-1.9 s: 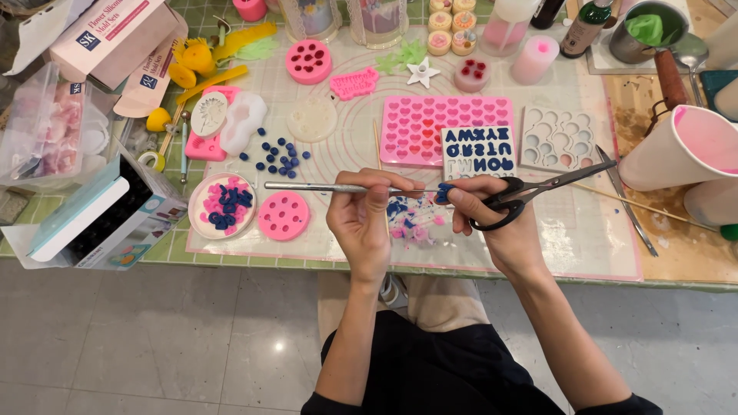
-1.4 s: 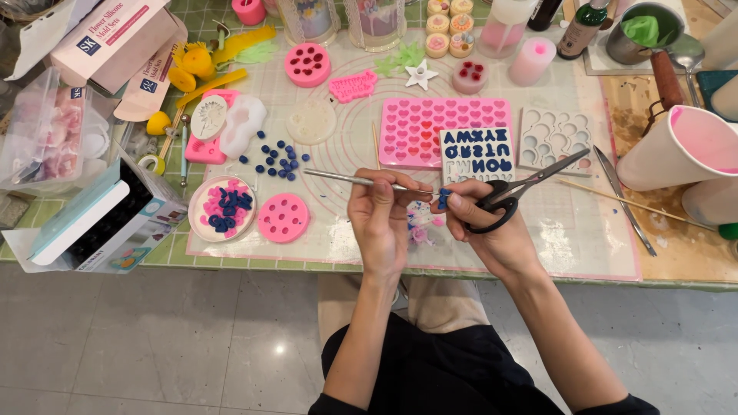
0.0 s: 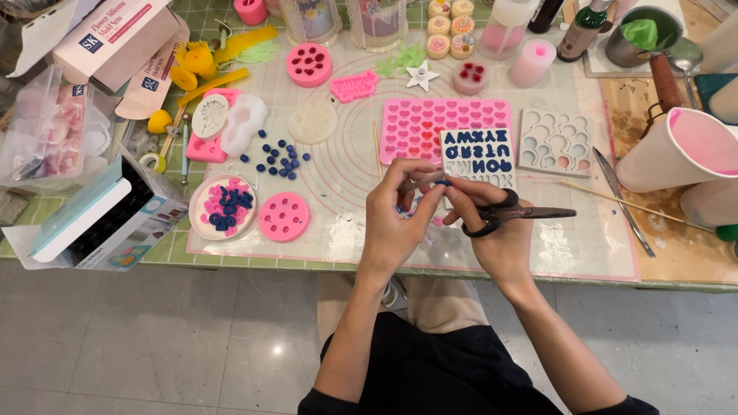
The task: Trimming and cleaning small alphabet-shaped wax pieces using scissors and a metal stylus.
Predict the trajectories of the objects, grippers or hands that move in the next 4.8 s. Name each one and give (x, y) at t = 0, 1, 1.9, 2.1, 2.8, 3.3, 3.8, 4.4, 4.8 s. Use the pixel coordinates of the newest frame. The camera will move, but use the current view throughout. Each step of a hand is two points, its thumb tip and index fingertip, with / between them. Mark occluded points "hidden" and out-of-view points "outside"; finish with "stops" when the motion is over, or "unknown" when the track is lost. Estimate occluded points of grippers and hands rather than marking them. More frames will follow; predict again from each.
black-handled scissors: (517, 212) (524, 188) (528, 190) (526, 190) (518, 186) (515, 186) (514, 189) (529, 196) (525, 195)
metal stylus: (417, 198) (372, 192) (372, 189) (376, 189) (372, 189) (372, 188) (376, 188) (362, 187) (374, 186)
blue wax letter M: (443, 182) (443, 190) (445, 195) (443, 197) (440, 193) (438, 198) (437, 203) stops
left hand: (440, 190)/(431, 166) (371, 187)/(389, 192) (363, 180)/(380, 191) (367, 181)/(385, 192) (366, 180)/(384, 193) (365, 179)/(383, 192) (370, 179)/(387, 195) (349, 175)/(368, 190) (362, 174)/(381, 190)
right hand: (451, 195)/(452, 183) (457, 195)/(446, 186) (457, 197)/(447, 188) (456, 199)/(446, 191) (451, 197)/(439, 187) (449, 202)/(439, 192) stops

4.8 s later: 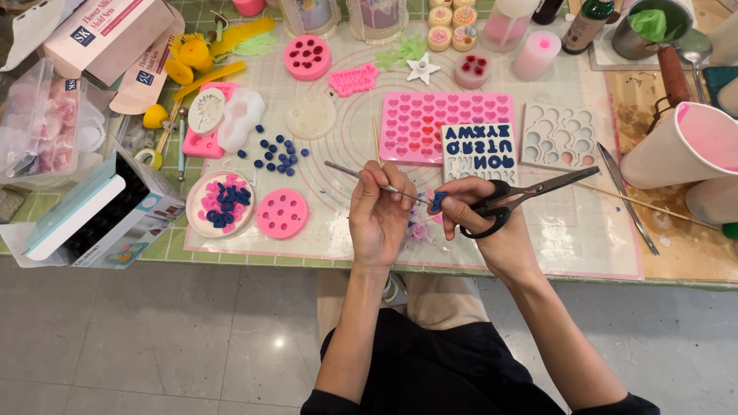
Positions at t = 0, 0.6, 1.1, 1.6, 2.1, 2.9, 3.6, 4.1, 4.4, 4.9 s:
black-handled scissors: (529, 191) (526, 189) (525, 188) (526, 187) (529, 187) (517, 194) (518, 181) (521, 183) (521, 183) (529, 192)
metal stylus: (375, 182) (373, 182) (367, 179) (354, 177) (422, 191) (413, 198) (356, 180) (378, 177) (371, 176) (351, 193)
blue wax letter M: (438, 201) (438, 199) (437, 199) (434, 197) (442, 181) (436, 188) (433, 197) stops
left hand: (362, 170)/(381, 186) (365, 172)/(384, 187) (363, 174)/(380, 187) (350, 171)/(368, 185) (433, 192)/(428, 180) (429, 196)/(427, 197) (329, 170)/(361, 182) (361, 166)/(386, 183) (355, 166)/(381, 182) (363, 180)/(378, 189)

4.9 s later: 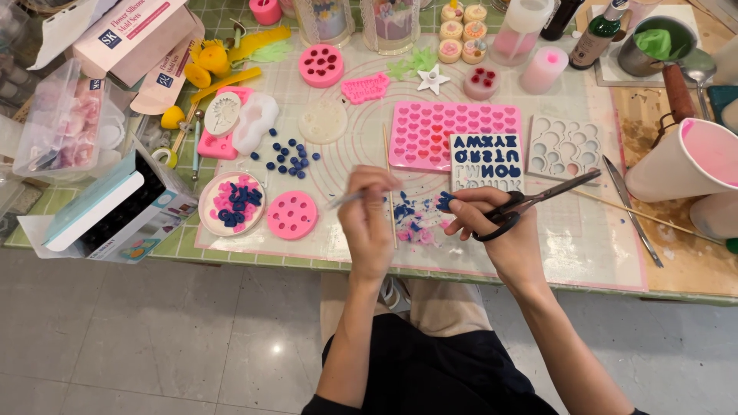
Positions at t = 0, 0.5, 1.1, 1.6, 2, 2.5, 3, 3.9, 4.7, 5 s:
black-handled scissors: (535, 199) (532, 215) (527, 212) (520, 216) (512, 222) (516, 220) (503, 230) stops
metal stylus: (363, 194) (426, 227) (411, 223) (411, 216) (411, 213) (400, 210) (397, 209) (391, 208) (389, 205) (385, 204)
blue wax letter M: (445, 202) (447, 198) (450, 197) (449, 194) (453, 189) (449, 193) (446, 196) stops
left hand: (375, 182)/(390, 191) (448, 202)/(447, 185) (445, 194)/(441, 190) (439, 192)/(440, 183) (443, 194)/(440, 184) (442, 198)/(448, 187) (441, 200)/(446, 192) (438, 196)/(446, 188) (441, 199)/(446, 190) (434, 190)/(441, 183)

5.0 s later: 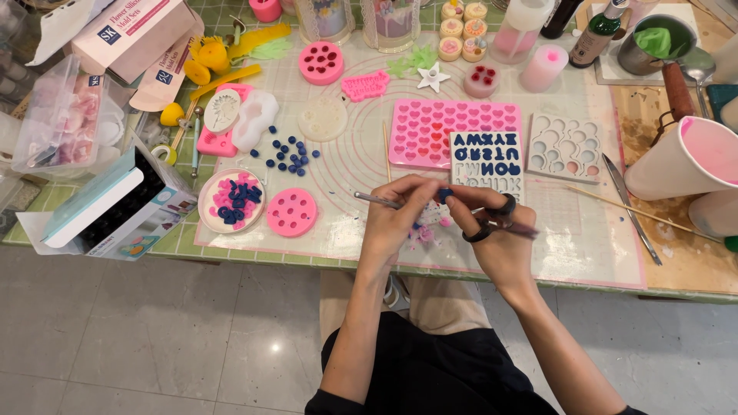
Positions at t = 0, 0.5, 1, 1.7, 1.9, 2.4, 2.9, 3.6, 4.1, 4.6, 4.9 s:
black-handled scissors: (505, 225) (510, 194) (493, 183) (577, 157) (556, 162) (544, 154) (530, 158) (535, 154) (653, 183) (555, 157) (529, 154)
metal stylus: (384, 202) (384, 214) (188, 203) (387, 156) (399, 149) (358, 169) stops
blue wax letter M: (444, 194) (433, 197) (229, 206) hidden hidden hidden hidden hidden hidden hidden hidden
blue wax letter N: (488, 168) (488, 168) (488, 168) (488, 168) (488, 168) (490, 169) (485, 173) (440, 173) (359, 202) hidden hidden
white alphabet silicone mold: (487, 166) (487, 166) (487, 166) (487, 166) (487, 166) (493, 171) (492, 174) (482, 176) (571, 198) (571, 198) (483, 173)
left hand: (433, 188)/(440, 180) (427, 199)/(427, 199) (226, 200)/(214, 210) (376, 169)/(374, 158) (389, 170)/(386, 158) (490, 189)/(489, 165) (494, 186)/(491, 167) (434, 170)/(442, 170) (351, 203)/(352, 198) (291, 200)/(283, 174) (495, 184)/(492, 170)
right hand: (452, 202)/(454, 189) (443, 201)/(440, 189) (506, 201)/(498, 190) (550, 172)/(546, 167) (538, 177)/(536, 172) (523, 178)/(525, 175) (508, 189)/(508, 168) (522, 172)/(517, 173) (626, 190)/(615, 189) (528, 189)/(535, 162) (508, 187)/(510, 162)

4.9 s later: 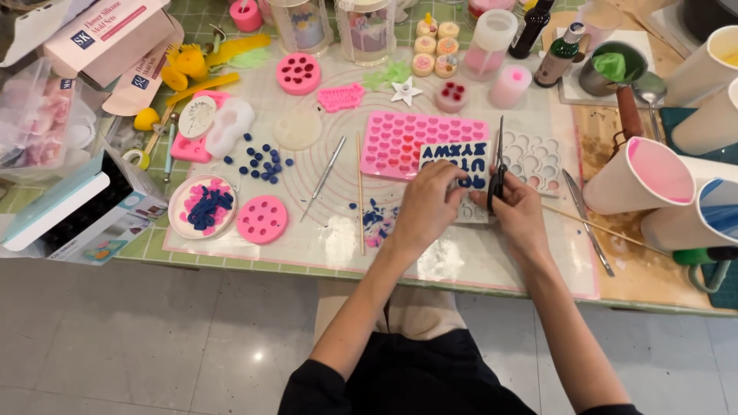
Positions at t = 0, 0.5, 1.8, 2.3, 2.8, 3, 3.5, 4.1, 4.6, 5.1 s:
black-handled scissors: (498, 165) (502, 164) (414, 195) (404, 194) (409, 199) (411, 201) (411, 206) (408, 209) (414, 210) (438, 169)
blue wax letter O: (465, 182) (485, 185) (385, 166) (377, 161) (381, 160) (378, 161) (372, 168) (338, 170) (355, 181) (383, 196)
left hand: (464, 193)/(461, 179) (477, 188)/(479, 175) (388, 171)/(378, 159) (388, 173)/(378, 169) (391, 173)/(378, 168) (390, 172)/(375, 165) (385, 178)/(371, 164) (356, 181)/(349, 166) (370, 187)/(367, 166) (382, 190)/(378, 179)
right hand: (478, 196)/(481, 172) (493, 193)/(488, 179) (417, 228)/(399, 234) (402, 229)/(396, 233) (402, 227)/(407, 242) (405, 230)/(413, 244) (409, 236)/(426, 255) (397, 247)/(441, 240) (412, 240)/(444, 226) (405, 198)/(402, 202)

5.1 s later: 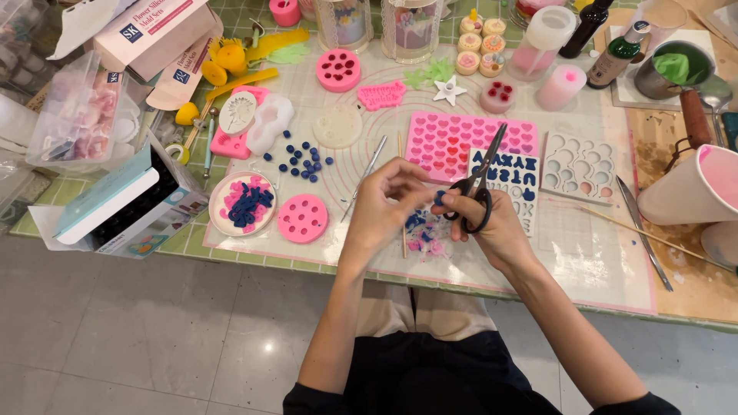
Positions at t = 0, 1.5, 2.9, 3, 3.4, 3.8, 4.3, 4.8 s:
black-handled scissors: (484, 169) (501, 178) (516, 197) (518, 199) (514, 212) (516, 209) (515, 203) (500, 206)
metal stylus: (366, 174) (447, 211) (446, 218) (444, 216) (438, 207) (442, 213) (442, 222) (414, 198)
blue wax letter O: (441, 198) (456, 206) (463, 199) (464, 197) (461, 197) (460, 198) (464, 198) (454, 197)
left hand: (426, 190)/(422, 178) (450, 204)/(456, 196) (453, 212)/(458, 196) (457, 209)/(457, 196) (457, 203)/(455, 193) (460, 205)/(459, 194) (441, 217)/(457, 198) (441, 199)/(437, 192)
right hand: (448, 199)/(443, 203) (462, 206)/(454, 197) (462, 210)/(458, 194) (461, 210)/(459, 193) (459, 210)/(462, 192) (459, 211)/(460, 196) (461, 209)/(458, 193) (451, 209)/(451, 192)

